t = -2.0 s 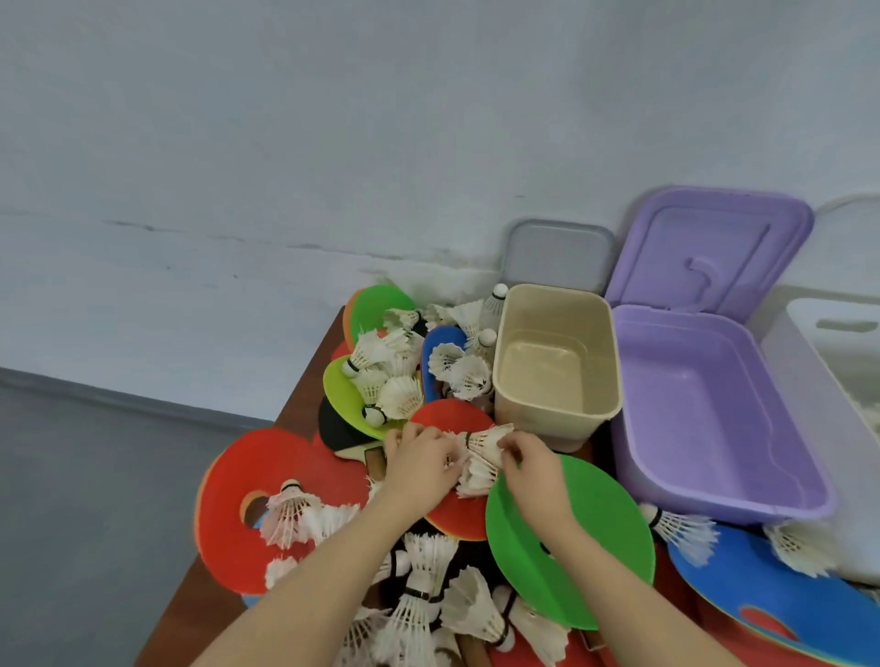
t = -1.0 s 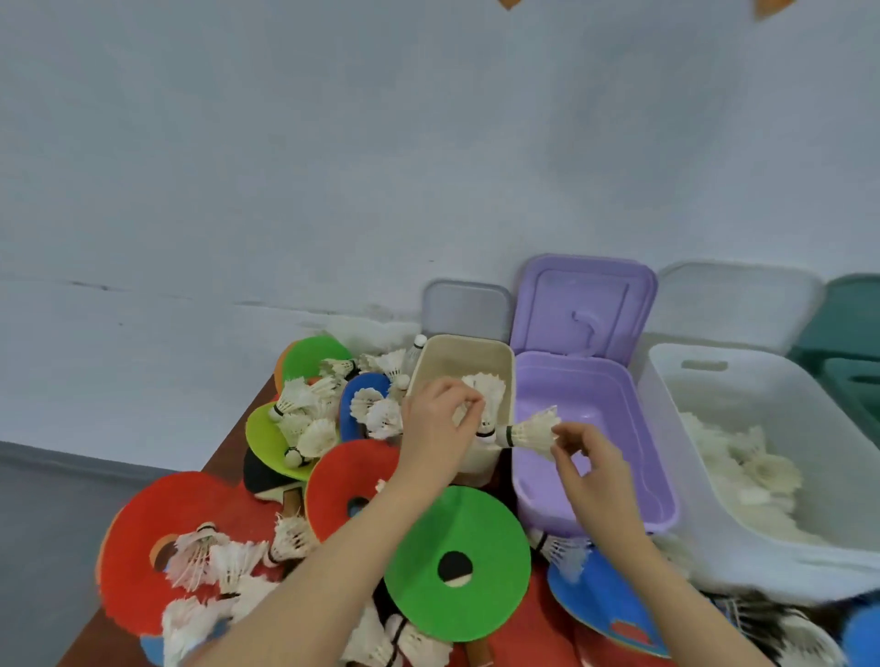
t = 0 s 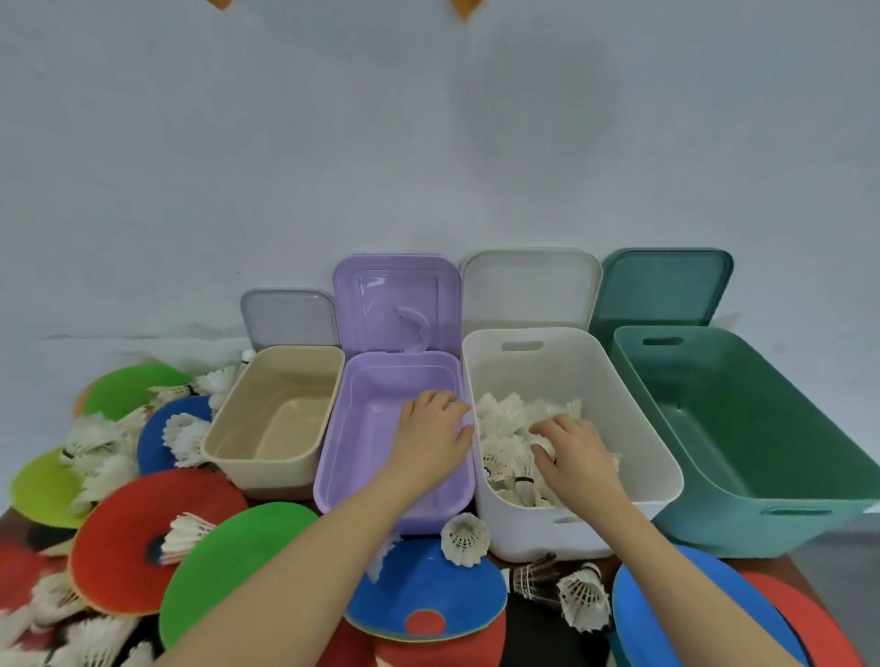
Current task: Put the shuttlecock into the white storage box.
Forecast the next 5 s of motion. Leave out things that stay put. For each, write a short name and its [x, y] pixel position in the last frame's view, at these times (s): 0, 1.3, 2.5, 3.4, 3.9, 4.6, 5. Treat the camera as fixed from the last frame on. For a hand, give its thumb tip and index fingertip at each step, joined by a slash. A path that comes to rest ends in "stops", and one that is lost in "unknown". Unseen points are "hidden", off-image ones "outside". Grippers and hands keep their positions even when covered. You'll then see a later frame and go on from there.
white feather shuttlecock: [180, 430] [183, 427] [295, 366] [493, 404] hidden hidden hidden
white feather shuttlecock: hidden [246, 418] [379, 372] [517, 381] stops
white feather shuttlecock: [194, 446] [194, 446] [194, 446] [194, 446] [194, 446] [172, 444] [171, 446]
left hand: [470, 415]/[471, 393] [160, 414]/[173, 396] [276, 339]/[284, 344] [470, 355]/[468, 339] [309, 370]/[315, 353] [106, 451]/[116, 431] [123, 474]/[120, 438]
right hand: [536, 442]/[531, 429] [196, 403]/[202, 383] [357, 372]/[355, 361] [539, 380]/[541, 365] [376, 380]/[374, 369] [145, 455]/[161, 409] [153, 445]/[164, 415]

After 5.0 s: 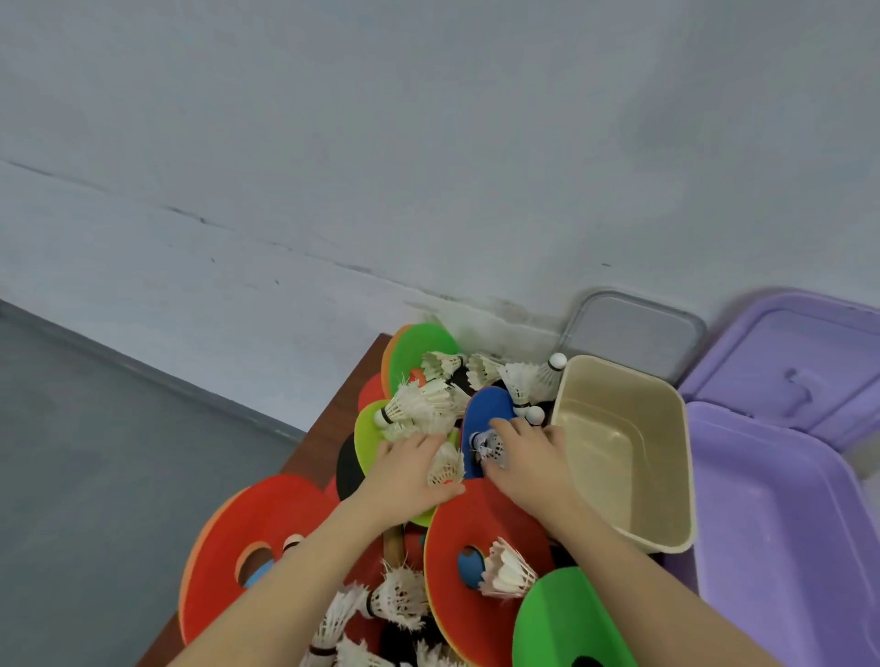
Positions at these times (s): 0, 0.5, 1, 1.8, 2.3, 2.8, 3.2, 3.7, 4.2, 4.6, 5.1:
white feather shuttlecock: [443, 465] [459, 440] [858, 528] hidden hidden hidden hidden hidden hidden hidden hidden
white feather shuttlecock: [488, 447] [568, 440] outside outside hidden hidden hidden hidden hidden hidden hidden
left hand: [466, 478]/[448, 423] [473, 447]/[459, 406] outside/[834, 500] outside outside outside outside outside outside outside outside
right hand: [485, 447]/[490, 411] [562, 458]/[571, 410] outside outside outside outside outside outside outside outside outside

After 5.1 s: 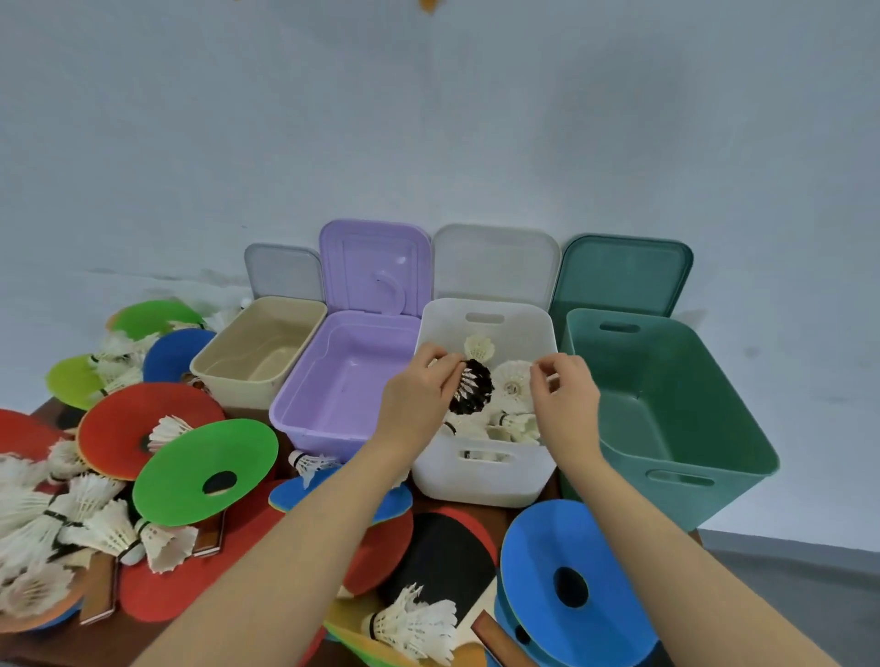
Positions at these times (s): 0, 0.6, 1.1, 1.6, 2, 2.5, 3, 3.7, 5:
black feather shuttlecock: [470, 386] [433, 374] stops
white feather shuttlecock: [514, 385] [465, 373] hidden hidden hidden hidden hidden hidden hidden
white feather shuttlecock: [33, 542] [33, 542] [33, 542] [33, 542] [34, 537] [58, 510] [196, 392] [446, 417] hidden
white feather shuttlecock: [107, 531] [107, 531] [107, 531] [107, 531] [98, 524] [112, 475] [254, 402] [502, 424] hidden
left hand: [461, 365]/[459, 363] [385, 391]/[384, 364] [179, 395]/[191, 384] [40, 471]/[65, 457] outside/[48, 490] [45, 507]/[67, 464] [182, 400]/[203, 367] [439, 403]/[443, 378] outside/[14, 481]
right hand: [536, 369]/[531, 372] [458, 398]/[455, 385] [253, 401]/[252, 396] [79, 510]/[86, 488] [93, 512]/[93, 514] [122, 474]/[96, 472] [260, 403]/[263, 407] [499, 421]/[496, 411] [6, 565]/[46, 541]

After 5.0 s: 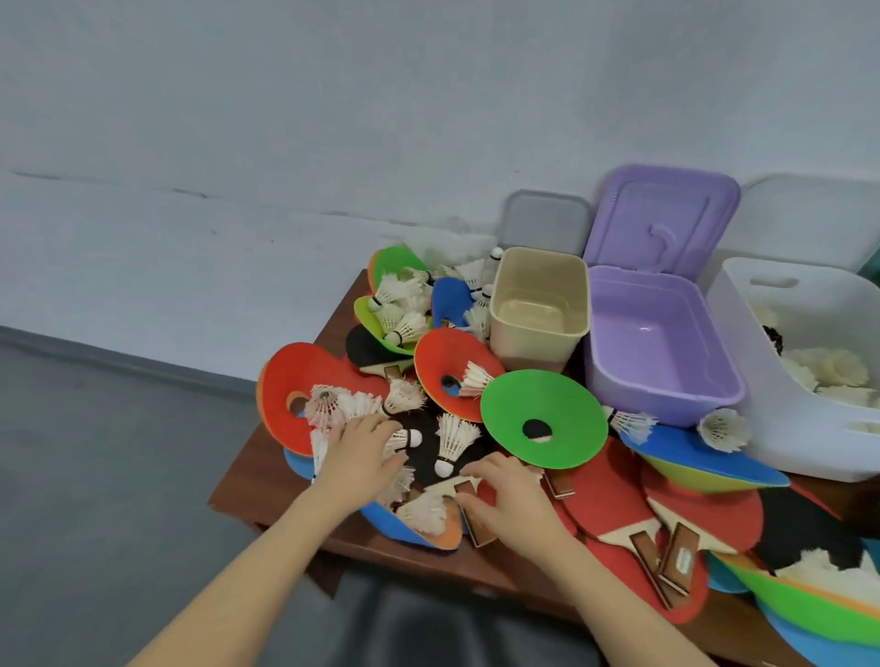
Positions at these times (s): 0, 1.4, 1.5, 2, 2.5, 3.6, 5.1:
white feather shuttlecock: [395, 483] [536, 383] [594, 366] [832, 308] [816, 301] hidden hidden
white feather shuttlecock: [424, 513] [601, 393] [654, 379] outside [846, 323] hidden hidden
white feather shuttlecock: [403, 396] [403, 396] [403, 396] [403, 396] [403, 396] [403, 396] [463, 303]
white feather shuttlecock: [476, 380] [476, 380] [476, 380] [476, 380] [476, 380] [476, 380] [522, 320]
left hand: [405, 445]/[403, 415] [532, 351]/[528, 352] [588, 337]/[582, 337] [832, 282]/[819, 287] [809, 285]/[800, 271] [457, 321]/[462, 314] [463, 314]/[458, 297]
right hand: [455, 492]/[458, 473] [620, 407]/[621, 405] [670, 390]/[674, 390] outside [870, 306]/[866, 299] [510, 330]/[507, 332] [523, 327]/[533, 301]

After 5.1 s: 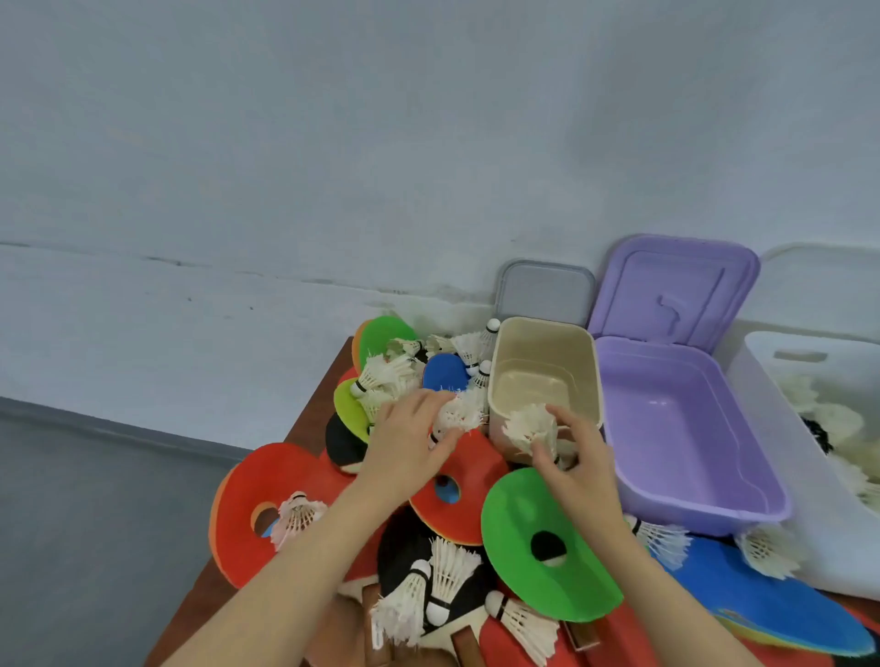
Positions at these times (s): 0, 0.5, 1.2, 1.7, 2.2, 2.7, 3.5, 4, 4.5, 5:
white feather shuttlecock: [461, 411] [750, 377] [872, 386] hidden hidden hidden hidden hidden hidden hidden
white feather shuttlecock: [531, 429] [812, 406] outside hidden hidden hidden hidden hidden hidden hidden
white feather shuttlecock: [401, 605] [401, 605] [401, 605] [401, 605] [401, 605] [413, 604] [407, 565] [513, 457] [792, 410] [848, 415]
white feather shuttlecock: [448, 575] [448, 575] [448, 575] [448, 575] [448, 575] [448, 575] [449, 574] [562, 495] [832, 439] outside
left hand: [460, 427]/[454, 399] [752, 387]/[740, 356] [851, 410]/[834, 371] [762, 405]/[727, 373] [485, 470]/[486, 444] [418, 572]/[417, 537] [413, 577]/[416, 523] [527, 476]/[522, 423] [822, 428]/[802, 387] [878, 413]/[851, 376]
right hand: [532, 442]/[543, 408] [821, 427]/[831, 388] outside [818, 426]/[804, 401] [564, 494]/[551, 477] [453, 563]/[461, 551] [463, 566]/[462, 570] [594, 494]/[593, 496] outside outside

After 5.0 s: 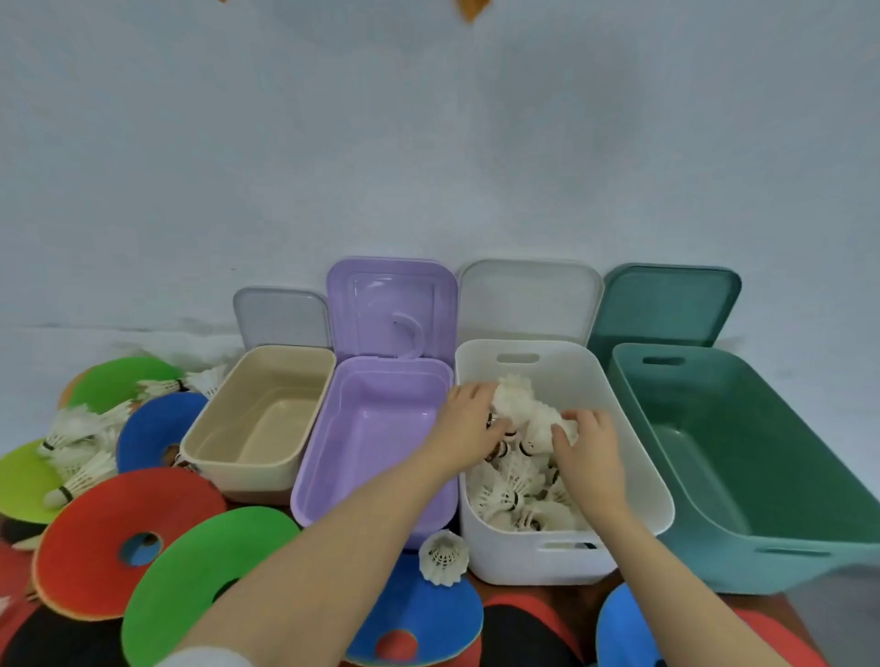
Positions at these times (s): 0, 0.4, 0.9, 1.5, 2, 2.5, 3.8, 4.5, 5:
white feather shuttlecock: [69, 428] [69, 428] [69, 428] [69, 428] [76, 413] [47, 393] [513, 419] hidden hidden
white feather shuttlecock: [85, 477] [85, 477] [85, 477] [85, 477] [82, 475] [63, 424] [553, 457] hidden hidden
left hand: [505, 414]/[497, 380] [414, 418]/[417, 385] [215, 414]/[227, 381] [66, 419]/[76, 387] [61, 423]/[66, 405] [43, 400]/[53, 381] [500, 435]/[498, 407] [291, 393]/[300, 368] [114, 410]/[124, 386]
right hand: [559, 424]/[562, 413] [481, 438]/[479, 428] [295, 426]/[292, 420] [104, 422]/[112, 419] [95, 457]/[106, 454] [88, 425]/[75, 428] [551, 435]/[544, 428] [367, 406]/[365, 392] [196, 386]/[195, 377]

